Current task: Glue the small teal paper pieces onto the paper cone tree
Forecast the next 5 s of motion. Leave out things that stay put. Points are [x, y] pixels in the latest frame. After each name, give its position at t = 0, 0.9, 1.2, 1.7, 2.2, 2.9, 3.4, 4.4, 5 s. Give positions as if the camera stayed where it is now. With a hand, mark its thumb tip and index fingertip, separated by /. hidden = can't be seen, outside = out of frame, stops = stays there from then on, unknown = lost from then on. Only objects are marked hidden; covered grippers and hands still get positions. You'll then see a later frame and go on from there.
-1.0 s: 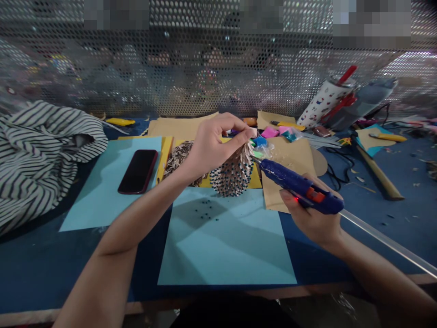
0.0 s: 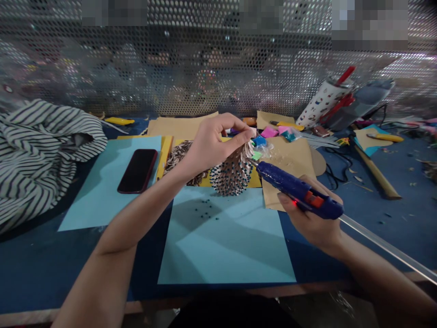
blue hot glue gun: [298, 190] [297, 192] [299, 189] [296, 188] [295, 188] [288, 197] [277, 203] [281, 200] [281, 200]
left hand: [252, 132]/[251, 137] [253, 132]/[251, 139] [253, 132]/[251, 139] [252, 132]/[252, 138] [251, 132]/[251, 138] [225, 135]/[229, 128] [203, 197]/[204, 198] stops
right hand: [276, 191]/[289, 201] [279, 194]/[292, 205] [281, 191]/[295, 204] [278, 189]/[293, 201] [277, 190]/[291, 201] [294, 209]/[289, 198] [291, 212]/[285, 200] [220, 217]/[219, 220] [260, 160]/[256, 164]

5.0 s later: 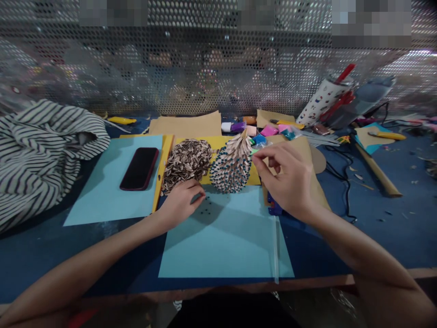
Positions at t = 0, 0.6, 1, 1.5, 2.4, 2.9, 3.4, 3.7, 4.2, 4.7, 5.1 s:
small teal piece: hidden hidden [208, 185] [244, 155] [244, 152] [245, 152] hidden hidden hidden hidden hidden
left hand: [203, 194]/[202, 197] [203, 197]/[204, 198] [206, 185]/[207, 187] [240, 154]/[241, 157] [237, 155]/[244, 154] [237, 158]/[245, 154] [212, 174]/[219, 170] [187, 191]/[199, 190] [195, 194]/[201, 197] [206, 198]/[205, 198] [205, 197]/[205, 199]
right hand: [258, 156]/[254, 160] [253, 151]/[250, 155] [261, 159]/[257, 162] [244, 204]/[239, 207] [243, 207]/[238, 210] [243, 207]/[238, 210] [241, 207]/[236, 209] [254, 190]/[249, 194] [225, 209]/[225, 212] [259, 129]/[263, 138] [241, 133]/[246, 137]

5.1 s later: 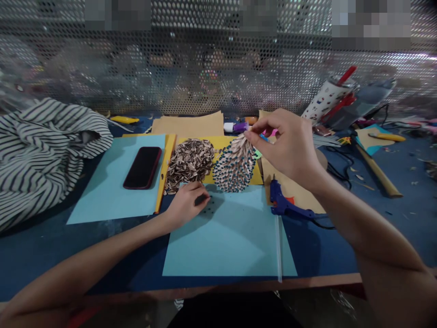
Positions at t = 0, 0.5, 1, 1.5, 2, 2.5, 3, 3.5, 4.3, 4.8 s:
blue hot glue gun: [280, 200] [280, 200] [280, 200] [280, 200] [280, 200] [280, 200] [280, 200] [280, 200] [283, 200] [298, 195]
left hand: [208, 196]/[208, 199] [208, 197]/[208, 199] [207, 197]/[207, 200] [206, 197]/[208, 200] [205, 195]/[209, 200] [203, 195]/[207, 198] [205, 193]/[202, 202] [204, 190]/[208, 191] [263, 230]/[267, 217] [266, 230]/[270, 214]
right hand: [246, 133]/[251, 137] [254, 126]/[256, 132] [251, 137]/[251, 142] [249, 139]/[248, 142] [260, 139]/[251, 137] [283, 186]/[278, 184] [302, 194]/[295, 194] [301, 205]/[293, 197] [288, 207]/[282, 197] unknown

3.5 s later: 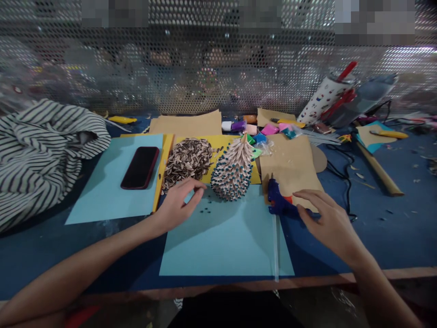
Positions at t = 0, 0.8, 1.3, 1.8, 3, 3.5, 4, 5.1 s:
blue hot glue gun: [277, 200] [279, 200] [294, 194] [327, 181] [292, 186] [292, 189] [304, 193] [294, 181]
left hand: [200, 189]/[205, 191] [261, 230]/[265, 216] [264, 229]/[268, 213] [264, 217]/[254, 218] [249, 132]/[249, 136] [249, 133]/[250, 136] [248, 137]/[250, 137] [249, 132]/[250, 135]
right hand: [298, 204]/[290, 196] [286, 206]/[280, 196] unknown

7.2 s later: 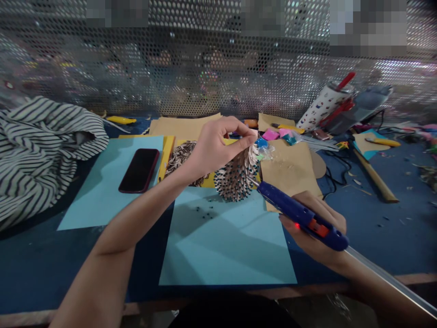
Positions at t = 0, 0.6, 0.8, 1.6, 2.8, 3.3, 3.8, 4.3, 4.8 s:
blue hot glue gun: [300, 215] [299, 199] [291, 197] [286, 192] stops
small teal piece: hidden hidden hidden hidden hidden hidden hidden [215, 197] [232, 201]
left hand: [254, 137]/[254, 140] [252, 136]/[257, 137] [232, 135]/[240, 129] [197, 204]/[201, 209] [197, 205]/[197, 209] [196, 206]/[197, 209] [197, 204]/[197, 209] [212, 196]/[211, 199] [235, 202]/[229, 204]
right hand: [280, 213]/[285, 213] [301, 207]/[301, 200] [295, 208]/[293, 196] [223, 225]/[221, 225] [261, 160]/[257, 166] [256, 154]/[254, 158] [265, 165]/[265, 160] [237, 201]/[235, 198] [236, 203]/[231, 204]

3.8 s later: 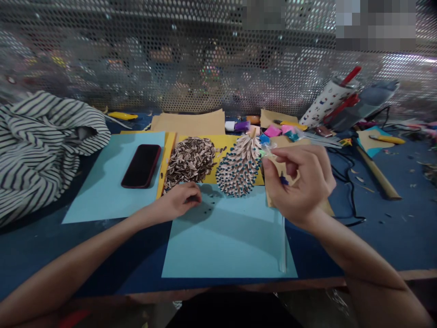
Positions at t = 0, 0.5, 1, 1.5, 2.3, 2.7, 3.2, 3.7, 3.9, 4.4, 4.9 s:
small teal piece: hidden [217, 192] [234, 195] [241, 192] [260, 152] [261, 150] hidden hidden hidden hidden hidden
left hand: [198, 200]/[198, 205] [213, 191]/[212, 194] [237, 197]/[231, 199] [239, 193]/[234, 196] [236, 169]/[234, 175] [236, 168]/[235, 174] [243, 158]/[241, 160] [247, 156]/[244, 159] [247, 155]/[246, 157] [248, 151]/[245, 154] [247, 157]/[241, 160]
right hand: [267, 160]/[268, 154] [239, 196]/[237, 193] [238, 197]/[233, 198] [247, 193]/[243, 195] [262, 152]/[261, 154] [261, 152]/[259, 154] [269, 163]/[267, 164] [271, 171]/[268, 175] [271, 172]/[268, 176] stops

